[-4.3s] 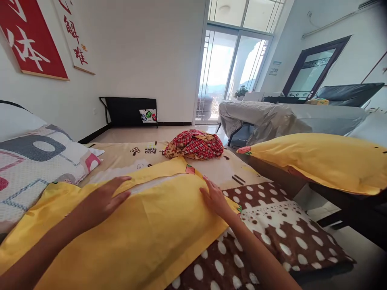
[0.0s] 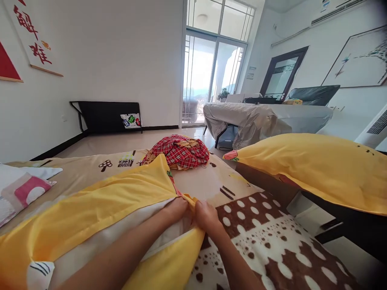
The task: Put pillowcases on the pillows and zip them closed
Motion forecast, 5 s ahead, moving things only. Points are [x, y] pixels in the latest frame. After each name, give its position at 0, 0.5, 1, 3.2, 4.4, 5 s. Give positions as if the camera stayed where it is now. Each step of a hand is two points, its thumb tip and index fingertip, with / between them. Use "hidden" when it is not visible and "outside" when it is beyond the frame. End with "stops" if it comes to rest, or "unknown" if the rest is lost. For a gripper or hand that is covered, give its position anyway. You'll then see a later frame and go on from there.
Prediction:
pillow in yellow pillowcase: [109, 234] [106, 233] [111, 229] [107, 241] stops
right hand: [197, 212]/[195, 211] [197, 208]/[192, 204] unknown

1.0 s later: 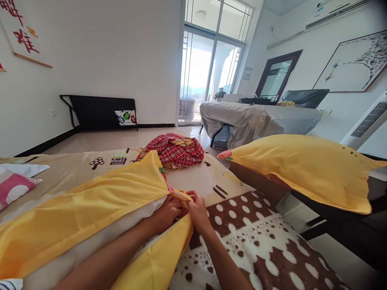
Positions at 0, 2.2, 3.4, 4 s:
pillow in yellow pillowcase: [100, 230] [95, 241] [93, 240] [95, 243]

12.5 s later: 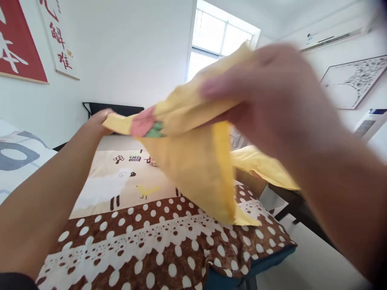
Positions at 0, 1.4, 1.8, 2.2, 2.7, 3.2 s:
pillow in yellow pillowcase: hidden hidden [114, 234] [121, 203] stops

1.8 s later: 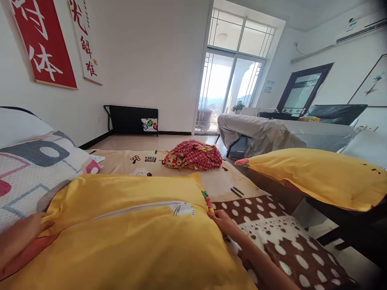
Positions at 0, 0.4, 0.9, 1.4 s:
pillow in yellow pillowcase: [133, 238] [141, 206] stops
right hand: [208, 212]/[214, 221] [182, 172]/[182, 170] [187, 184]/[185, 183] [190, 181]/[188, 178]

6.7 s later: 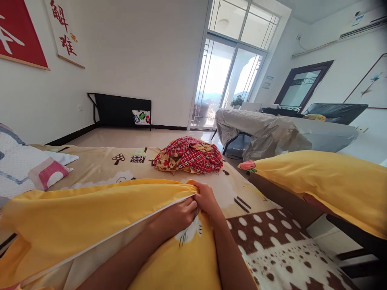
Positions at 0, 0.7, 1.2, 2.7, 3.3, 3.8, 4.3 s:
left hand: [190, 210]/[198, 211] [194, 215]/[195, 217] [192, 214]/[195, 207] [186, 208]/[190, 202] [187, 213]/[196, 203] stops
right hand: [196, 194]/[187, 191] [195, 192]/[189, 187] [195, 192]/[186, 181] [194, 191]/[187, 178] [197, 194]/[192, 193] [197, 194]/[191, 190] [198, 195]/[190, 190]

